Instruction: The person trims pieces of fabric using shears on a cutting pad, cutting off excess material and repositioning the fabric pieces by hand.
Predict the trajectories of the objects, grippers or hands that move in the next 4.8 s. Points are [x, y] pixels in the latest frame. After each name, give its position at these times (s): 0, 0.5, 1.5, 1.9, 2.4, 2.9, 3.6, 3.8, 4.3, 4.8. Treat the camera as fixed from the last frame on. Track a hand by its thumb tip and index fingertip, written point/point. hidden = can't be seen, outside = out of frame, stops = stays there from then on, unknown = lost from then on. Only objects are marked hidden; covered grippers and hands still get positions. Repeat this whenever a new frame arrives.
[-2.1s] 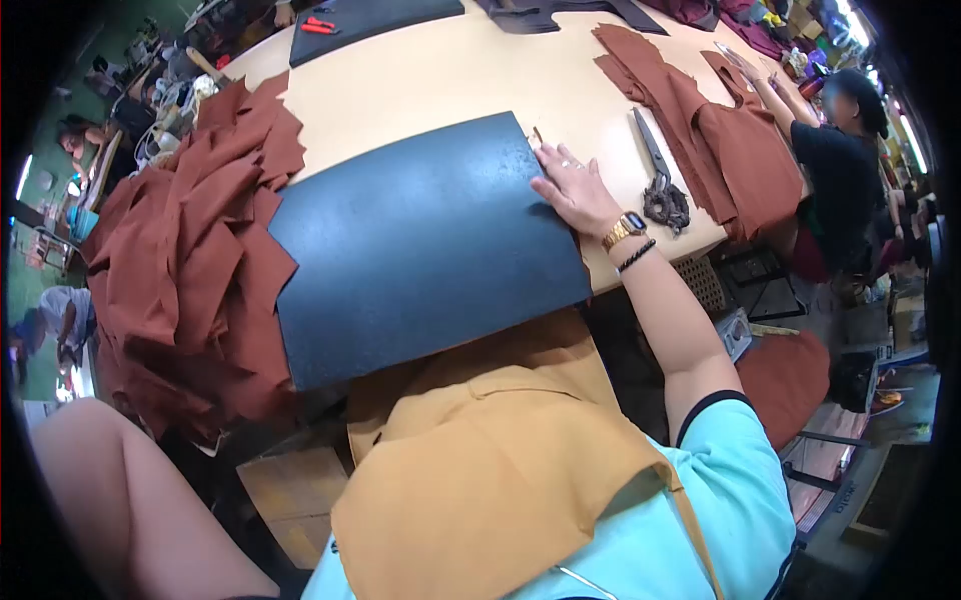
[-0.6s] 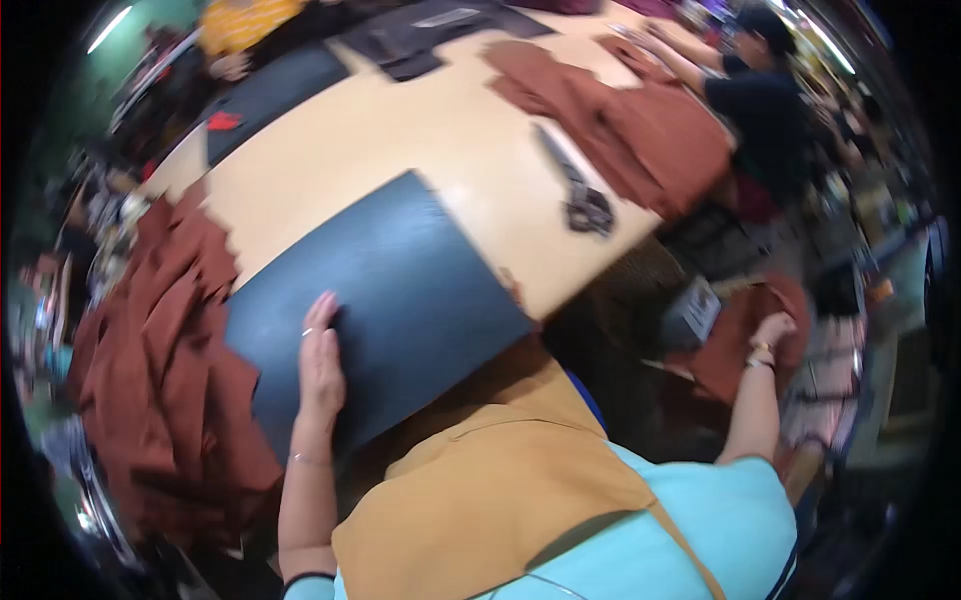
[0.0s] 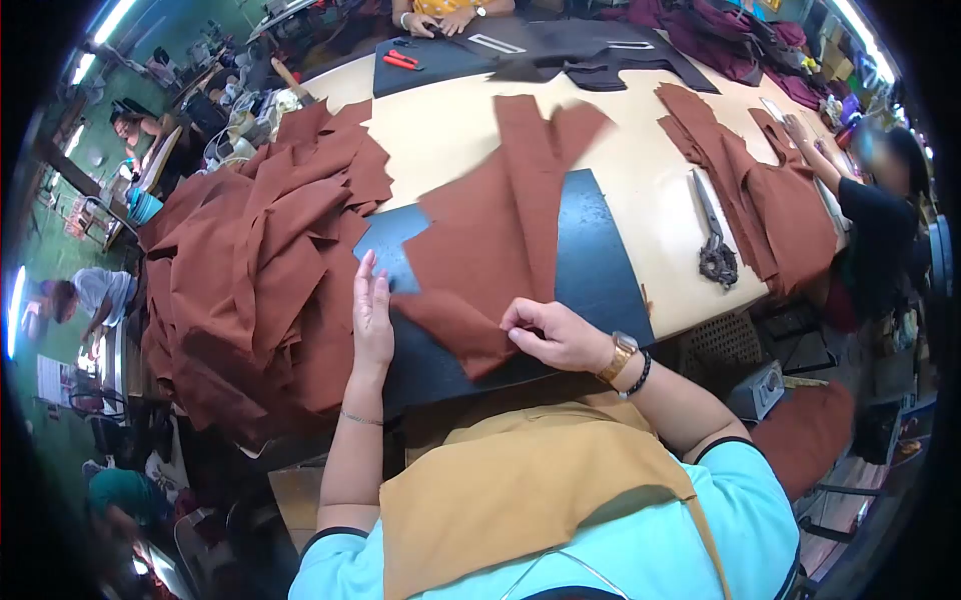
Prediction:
rust-brown U-shaped fabric piece: [488, 247] [475, 252] [548, 332] [480, 296] [503, 258] [477, 289] [523, 315] [491, 275] [475, 270] [451, 281]
left hand: [379, 278]/[371, 250] [480, 310]/[454, 262] [461, 329]/[452, 322] [397, 175]/[371, 136] [457, 286]/[442, 229] [398, 312]/[388, 253] [407, 266]/[413, 271] [361, 131]/[369, 136] unknown
right hand: [513, 334]/[511, 332] [587, 273]/[605, 254] [734, 366]/[718, 357] [651, 196]/[640, 182] [635, 326]/[646, 281] [689, 287]/[700, 262] [697, 279]/[692, 264] [735, 156]/[744, 121] [624, 291]/[631, 276] [714, 268]/[726, 260]

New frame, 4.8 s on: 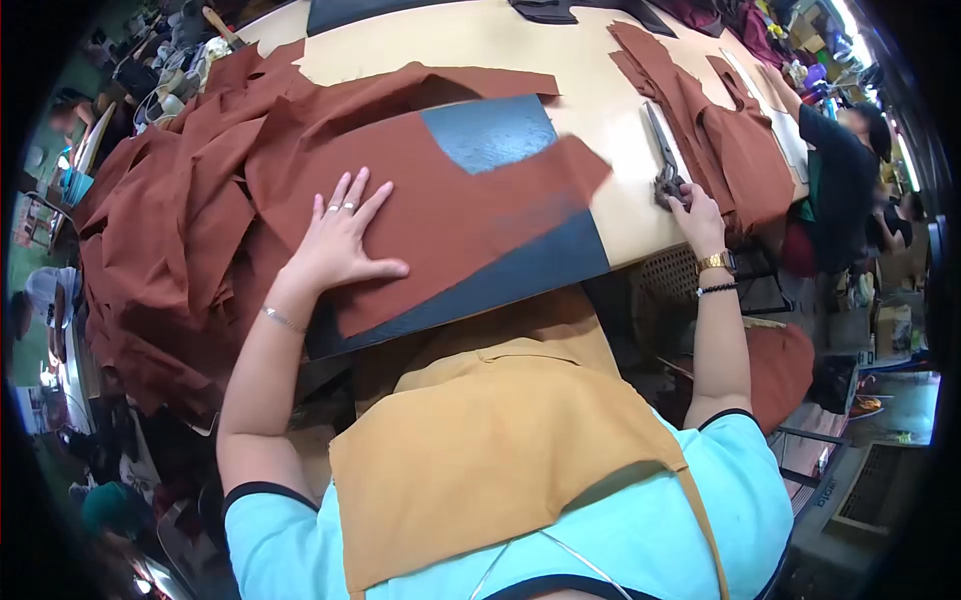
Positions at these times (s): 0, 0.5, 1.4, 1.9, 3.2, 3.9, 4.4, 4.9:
large metal shears with wrapped handles: [665, 162] [665, 167] [601, 256] [588, 266] [592, 259] [597, 246] [602, 227] [623, 237]
rust-brown U-shaped fabric piece: [375, 187] [344, 164] [329, 185] [320, 195] hidden [332, 187] [342, 161] [476, 74]
left hand: [399, 269]/[383, 184] [423, 251]/[416, 183] [504, 212]/[513, 195] [509, 232]/[513, 200] unknown
right hand: [669, 199]/[682, 192] [675, 181]/[662, 188] [625, 298]/[605, 319] [592, 308]/[592, 315] [595, 298]/[590, 308] [598, 287]/[592, 300] [627, 276]/[601, 297] [628, 293]/[621, 304]

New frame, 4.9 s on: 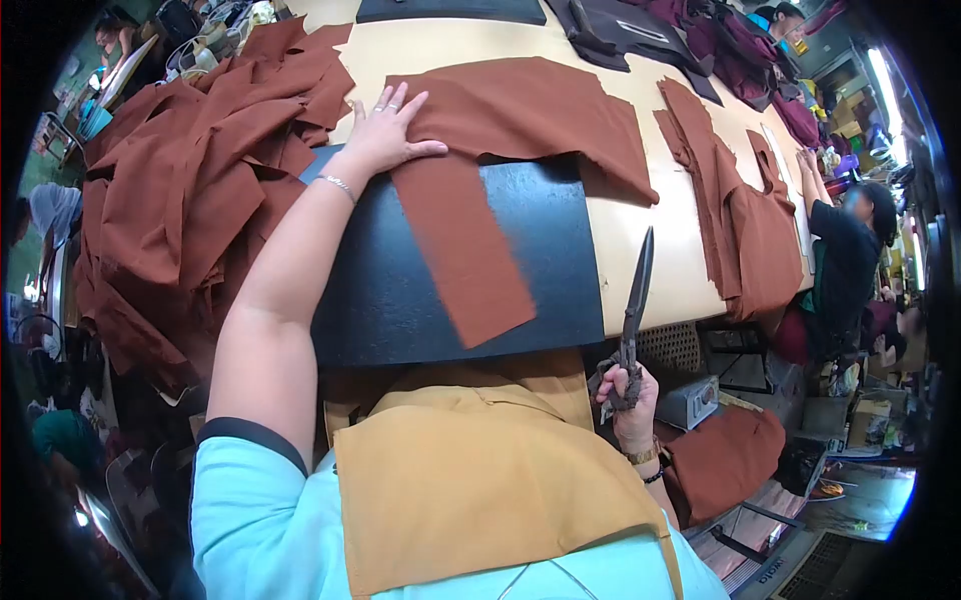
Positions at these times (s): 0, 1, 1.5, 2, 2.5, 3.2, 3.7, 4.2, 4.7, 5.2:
large metal shears with wrapped handles: [629, 333] [576, 371] [562, 351] [556, 343] [570, 369] [574, 376] [570, 370] [567, 360] [558, 352] [556, 348]
rust-brown U-shaped fabric piece: [518, 108] [500, 109] [513, 107] [521, 112] [514, 113] [517, 110] [519, 108] [523, 113] [526, 119] [529, 125]
left hand: [442, 151]/[425, 94] [472, 255]/[458, 169] [488, 288]/[482, 191] [491, 277]/[481, 189] [482, 253]/[464, 174] unknown
right hand: [617, 369]/[609, 377] [621, 401]/[592, 421] [599, 377]/[569, 395] [577, 368]/[560, 390] [595, 408]/[581, 420] [584, 415]/[583, 423] [576, 409]/[577, 418] [573, 402]/[574, 414] [564, 393]/[565, 404] [556, 388]/[558, 395]

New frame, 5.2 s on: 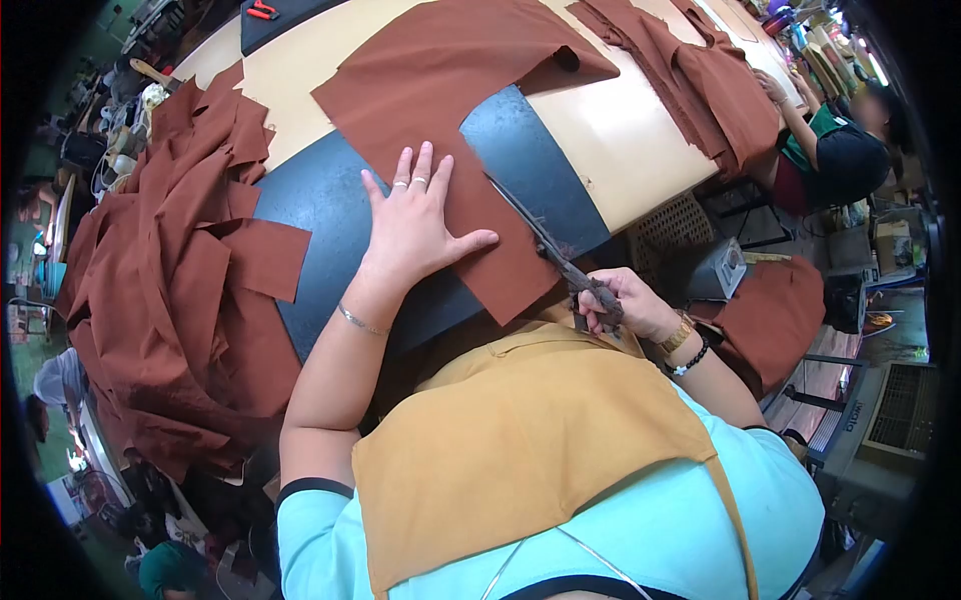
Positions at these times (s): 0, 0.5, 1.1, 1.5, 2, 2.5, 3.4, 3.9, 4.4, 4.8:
rust-brown U-shaped fabric piece: [443, 63] [449, 68] [465, 63] [459, 65] [461, 71] [463, 78] [421, 109] [413, 127] [398, 139] [387, 149]
left hand: [486, 231]/[439, 155] [475, 222]/[425, 151] [479, 219]/[429, 148] [467, 203]/[441, 127] unknown
right hand: [581, 303]/[586, 309] [576, 291]/[580, 305] [570, 288]/[573, 304] [563, 279]/[568, 301] [563, 282]/[568, 304] [567, 285]/[573, 307] [568, 286]/[573, 308] [576, 291]/[581, 310] [573, 285]/[575, 306] [574, 282]/[576, 303]

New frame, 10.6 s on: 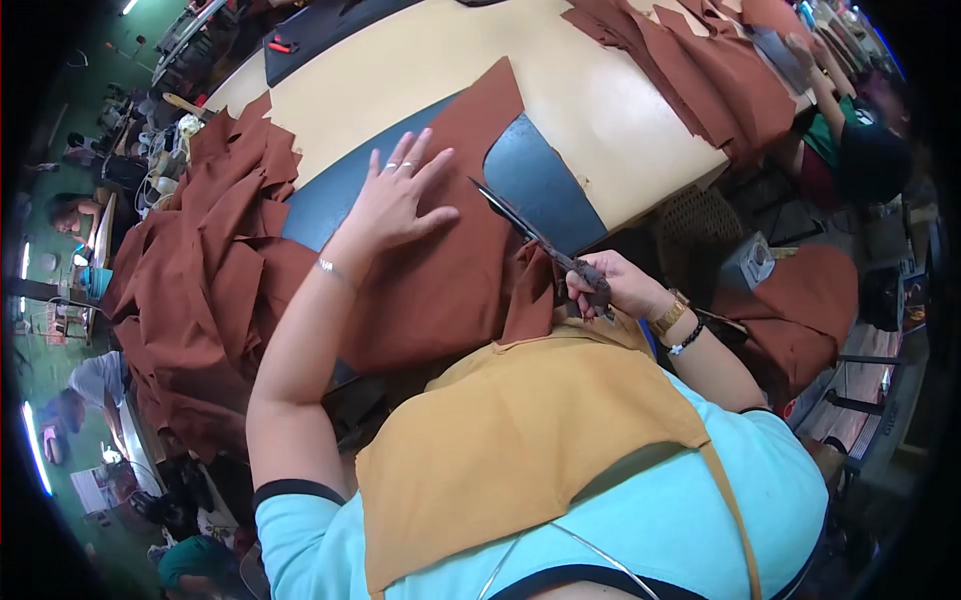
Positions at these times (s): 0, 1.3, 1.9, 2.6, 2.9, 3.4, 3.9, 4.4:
rust-brown U-shaped fabric piece: [428, 270] [434, 279] [444, 289] [454, 301] [455, 303] [454, 304] [452, 304] hidden

